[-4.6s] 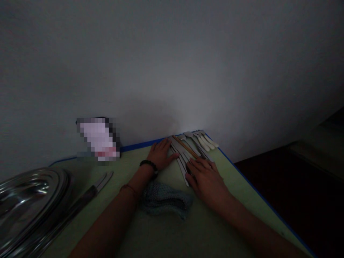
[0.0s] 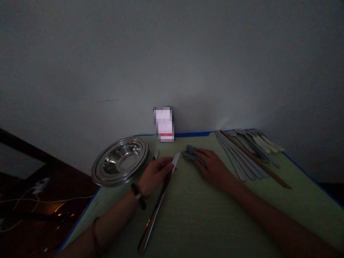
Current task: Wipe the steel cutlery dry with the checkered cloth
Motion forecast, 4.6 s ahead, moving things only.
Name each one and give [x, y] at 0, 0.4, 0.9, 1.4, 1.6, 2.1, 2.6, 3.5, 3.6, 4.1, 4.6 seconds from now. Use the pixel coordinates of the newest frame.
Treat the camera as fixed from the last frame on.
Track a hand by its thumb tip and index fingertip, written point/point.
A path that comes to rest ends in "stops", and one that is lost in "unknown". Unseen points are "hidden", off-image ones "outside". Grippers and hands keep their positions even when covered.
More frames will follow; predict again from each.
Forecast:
grey-green checkered cloth: [192, 156] [202, 149] [205, 147] [200, 157] [199, 153] [195, 147] [194, 149] [194, 152] [193, 151] [201, 146] [198, 148]
steel table knife: [162, 195] [181, 186] [184, 182] [183, 182] [184, 182] [188, 182] [185, 181] [185, 185] [185, 187] [190, 178] [188, 174]
left hand: [174, 164]/[178, 162] [185, 159]/[181, 150] [188, 161]/[186, 154] [189, 159]/[186, 161] [190, 158]/[189, 162] [194, 169]/[191, 160] [194, 169]/[191, 159] [195, 173]/[193, 154] [195, 175]/[194, 156] [196, 178]/[197, 159] [194, 173]/[191, 169]
right hand: [196, 161]/[192, 152] [209, 146]/[204, 149] [211, 146]/[207, 144] [210, 154]/[205, 147] [209, 150]/[208, 147] [211, 150]/[209, 145] [200, 157]/[197, 147] [203, 151]/[201, 146] [202, 152]/[199, 147] [209, 146]/[208, 143] [206, 147]/[205, 146]

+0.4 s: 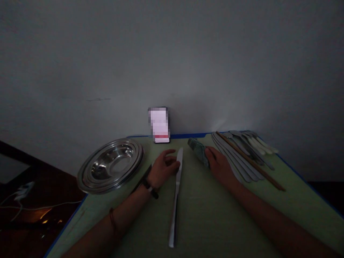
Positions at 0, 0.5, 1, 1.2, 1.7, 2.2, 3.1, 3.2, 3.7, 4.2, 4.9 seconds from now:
grey-green checkered cloth: [198, 152] [201, 149] [196, 160] [195, 156] [192, 150] [190, 152] [190, 155] [189, 154] [198, 149] [194, 151] [200, 150]
steel table knife: [177, 191] [179, 186] [178, 186] [179, 186] [184, 186] [181, 185] [181, 190] [181, 192] [186, 182] [184, 178] [189, 173]
left hand: [180, 162]/[177, 152] [184, 164]/[182, 157] [185, 163]/[182, 165] [186, 162]/[185, 165] [190, 173]/[187, 163] [190, 172]/[187, 162] [191, 177]/[189, 157] [191, 180]/[190, 158] [192, 183]/[193, 161] [190, 177]/[187, 172] [189, 181]/[191, 172]
right hand: [206, 148]/[200, 151] [207, 149]/[204, 147] [206, 156]/[201, 149] [206, 152]/[204, 149] [208, 153]/[205, 147] [196, 160]/[193, 150] [199, 154]/[197, 149] [198, 155]/[195, 150] [205, 149]/[205, 146] [203, 150]/[201, 148] [208, 147]/[208, 145]

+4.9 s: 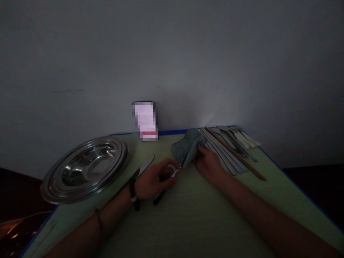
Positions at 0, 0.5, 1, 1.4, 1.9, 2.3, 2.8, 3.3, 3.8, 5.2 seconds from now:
grey-green checkered cloth: [188, 147] [189, 145] [186, 149] [191, 146] [194, 151] [187, 146] [186, 144] [190, 142] [192, 144] [190, 146]
steel table knife: [177, 171] [178, 165] [178, 163] [182, 168] [183, 164] [179, 157] [180, 162] [183, 160] [178, 152] [181, 159]
left hand: [177, 180]/[179, 170] [177, 174]/[178, 162] [177, 171]/[175, 166] [179, 184]/[184, 172] [178, 175]/[182, 168] [176, 169]/[180, 162] [177, 172]/[181, 167] [177, 172]/[181, 167] [174, 165]/[176, 160] [175, 172]/[179, 164]
right hand: [196, 144]/[196, 142] [198, 140]/[193, 139] [192, 145]/[190, 146] [196, 141]/[192, 141] [190, 146]/[190, 147] [196, 152]/[194, 145] [196, 142]/[190, 143] [205, 137]/[196, 136] [199, 148]/[199, 144] [198, 140]/[192, 139]

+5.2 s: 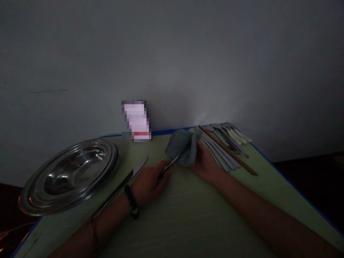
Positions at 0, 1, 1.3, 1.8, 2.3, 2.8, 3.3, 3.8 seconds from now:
left hand: [169, 173]/[173, 165] [171, 173]/[172, 168] [171, 173]/[172, 167] [171, 174]/[172, 168] [171, 174]/[172, 168] [171, 173]/[172, 168] [171, 173]/[167, 179] [171, 172]/[169, 177]
right hand: [192, 139]/[186, 139] [188, 142]/[185, 141] [188, 142]/[184, 140] [187, 142]/[183, 141] [188, 142]/[182, 140] [188, 141]/[182, 139] [198, 136]/[188, 134] [199, 138]/[191, 136]

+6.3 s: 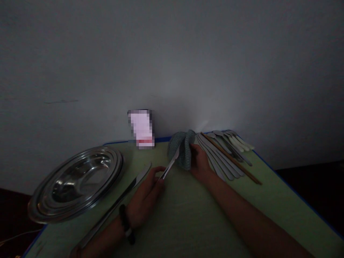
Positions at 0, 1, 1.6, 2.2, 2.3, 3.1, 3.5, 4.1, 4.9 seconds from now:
grey-green checkered cloth: [182, 148] [178, 151] [180, 150] [180, 147] [181, 147] [179, 148] [175, 152] [182, 150] [178, 154]
steel table knife: [172, 162] [172, 166] [173, 166] [171, 164] [171, 165] [172, 166] [169, 170] [173, 167] [169, 172]
right hand: [188, 143]/[184, 143] [185, 144]/[178, 142] [184, 143]/[179, 142] [184, 144]/[181, 143] [184, 143]/[181, 142] [182, 143]/[180, 143] [175, 150]/[174, 147] [192, 140]/[183, 140] [191, 142]/[183, 142]

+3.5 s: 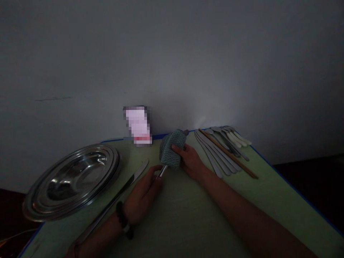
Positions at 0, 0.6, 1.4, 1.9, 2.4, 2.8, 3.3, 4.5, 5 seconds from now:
grey-green checkered cloth: [173, 148] [179, 147] [176, 150] [175, 152] [185, 146] [183, 146] [172, 156] [175, 151] [175, 151]
steel table knife: [166, 166] [170, 163] [167, 169] [165, 171] [175, 165] [174, 166] [164, 177] [172, 173] [173, 174]
left hand: [162, 177]/[164, 168] [163, 177]/[165, 169] [163, 178]/[166, 170] [163, 179]/[166, 178] [165, 182]/[168, 181] [165, 182]/[168, 181] [165, 180]/[168, 179] [170, 187]/[166, 199] [171, 189]/[167, 199]
right hand: [172, 147]/[171, 144] [189, 137]/[181, 137] [188, 138]/[181, 138] [187, 139]/[178, 144] [194, 135]/[188, 137] [195, 135]/[187, 138] [184, 143]/[176, 147] [180, 142]/[177, 142] [178, 142]/[176, 143]

